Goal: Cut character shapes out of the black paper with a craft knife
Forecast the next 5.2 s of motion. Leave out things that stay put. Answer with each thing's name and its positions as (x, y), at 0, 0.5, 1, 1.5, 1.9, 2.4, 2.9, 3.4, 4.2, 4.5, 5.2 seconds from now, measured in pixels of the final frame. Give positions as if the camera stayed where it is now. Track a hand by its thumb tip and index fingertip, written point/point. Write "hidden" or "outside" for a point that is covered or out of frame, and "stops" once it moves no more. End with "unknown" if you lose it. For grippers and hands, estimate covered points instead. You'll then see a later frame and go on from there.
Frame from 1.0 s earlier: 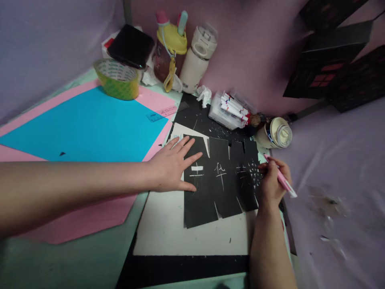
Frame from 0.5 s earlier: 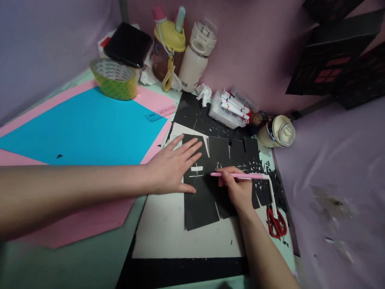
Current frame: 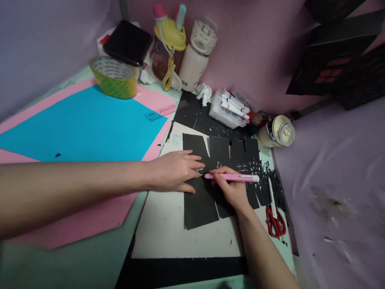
pink craft knife: (232, 177) (230, 176) (234, 173) (231, 177) (232, 176) (238, 176) (222, 181) (219, 180) (236, 176) (234, 180) (240, 186)
left hand: (193, 192)/(199, 177) (193, 192)/(198, 178) (193, 192)/(197, 179) (193, 191)/(198, 178) (193, 191)/(198, 178) (193, 191)/(197, 178) (194, 192)/(197, 178) (194, 191)/(196, 179) (200, 179)/(204, 170) (207, 171)/(206, 173) (209, 172)/(205, 173)
right hand: (213, 173)/(209, 175) (211, 172)/(209, 174) (215, 169)/(214, 175) (212, 173)/(209, 175) (214, 172)/(211, 176) (220, 169)/(219, 177) (209, 174)/(209, 172) (208, 172)/(209, 172) (224, 165)/(221, 161) (233, 187)/(238, 160) (239, 186)/(234, 175)

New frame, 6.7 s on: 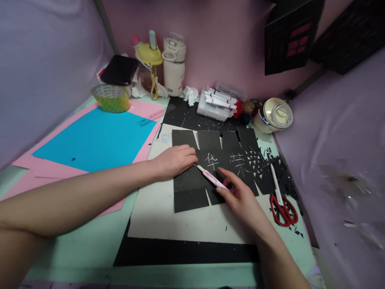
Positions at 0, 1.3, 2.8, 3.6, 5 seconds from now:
pink craft knife: (212, 178) (207, 177) (278, 163) (242, 182) (214, 169)
left hand: (196, 162)/(194, 164) (196, 159)/(197, 164) (181, 173)/(187, 151) (181, 180)/(187, 160) (180, 184)/(180, 164)
right hand: (219, 185)/(218, 170) (214, 191)/(206, 178) (265, 168)/(285, 154) (233, 180)/(228, 164) (195, 167)/(198, 170)

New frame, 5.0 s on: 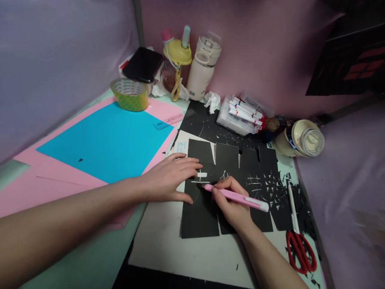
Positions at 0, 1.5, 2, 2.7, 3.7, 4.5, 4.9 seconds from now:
pink craft knife: (235, 197) (237, 195) (232, 195) (248, 187) (248, 184) (240, 199) (239, 188)
left hand: (193, 205)/(194, 179) (194, 205)/(196, 180) (194, 205)/(197, 180) (194, 204)/(198, 176) (198, 197)/(204, 168) (196, 202)/(202, 163) (207, 192)/(208, 186)
right hand: (212, 188)/(216, 193) (213, 186)/(215, 191) (211, 187)/(214, 192) (232, 178)/(232, 181) (228, 175)/(233, 176) (214, 184)/(215, 182) (224, 181)/(241, 160)

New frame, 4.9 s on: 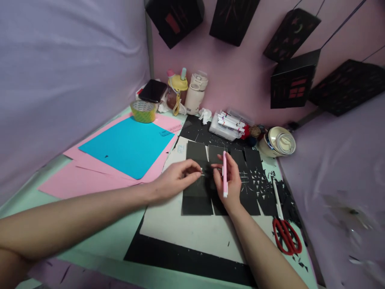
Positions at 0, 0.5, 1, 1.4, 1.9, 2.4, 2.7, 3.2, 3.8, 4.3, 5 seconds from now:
pink craft knife: (225, 173) (211, 166) (219, 170) (227, 169) (220, 166) (232, 173) (237, 185) (224, 187) (218, 193) (214, 202) (215, 204)
left hand: (200, 174)/(201, 173) (205, 182)/(203, 186) (199, 186)/(212, 172) (197, 186)/(208, 178) (196, 185)/(208, 177) (192, 180)/(200, 173) (195, 195)/(200, 169) (196, 197)/(199, 170) (196, 197)/(198, 171) (195, 207)/(199, 170) (195, 208)/(199, 171)
right hand: (214, 170)/(225, 153) (214, 176)/(225, 156) (218, 171)/(214, 166) (226, 167)/(222, 168) (215, 175)/(213, 161) (234, 172)/(227, 159) (229, 174)/(220, 174) (204, 179)/(204, 180) (201, 182)/(203, 187) (199, 186)/(198, 189) (200, 188)/(200, 195)

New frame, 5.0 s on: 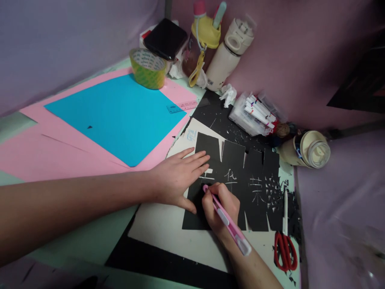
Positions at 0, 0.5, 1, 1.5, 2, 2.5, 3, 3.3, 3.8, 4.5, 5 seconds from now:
pink craft knife: (226, 218) (229, 224) (230, 227) (229, 213) (221, 217) (226, 223) (227, 230) (227, 232) (227, 216) (224, 222) (228, 229)
right hand: (209, 191)/(208, 201) (209, 196)/(210, 207) (209, 199)/(211, 210) (208, 189)/(209, 194) (205, 188)/(206, 196) (208, 193)/(210, 205) (207, 199)/(211, 212) (207, 200)/(211, 212) (207, 191)/(209, 195) (206, 191)/(208, 203) (207, 197)/(211, 210)

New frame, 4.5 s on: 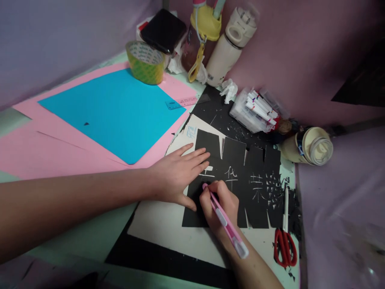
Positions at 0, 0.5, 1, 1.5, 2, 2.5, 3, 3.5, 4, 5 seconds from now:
pink craft knife: (224, 219) (228, 226) (237, 204) (238, 202) (241, 201) (240, 199) (244, 200) (267, 208) (257, 202) (232, 205)
right hand: (206, 188)/(208, 200) (207, 194)/(211, 208) (213, 183)/(214, 181) (215, 185)/(216, 181) (218, 182)/(216, 185) (218, 180)/(215, 180) (222, 180)/(222, 179) (237, 182)/(239, 177) (232, 179)/(229, 177) (211, 181)/(210, 186)

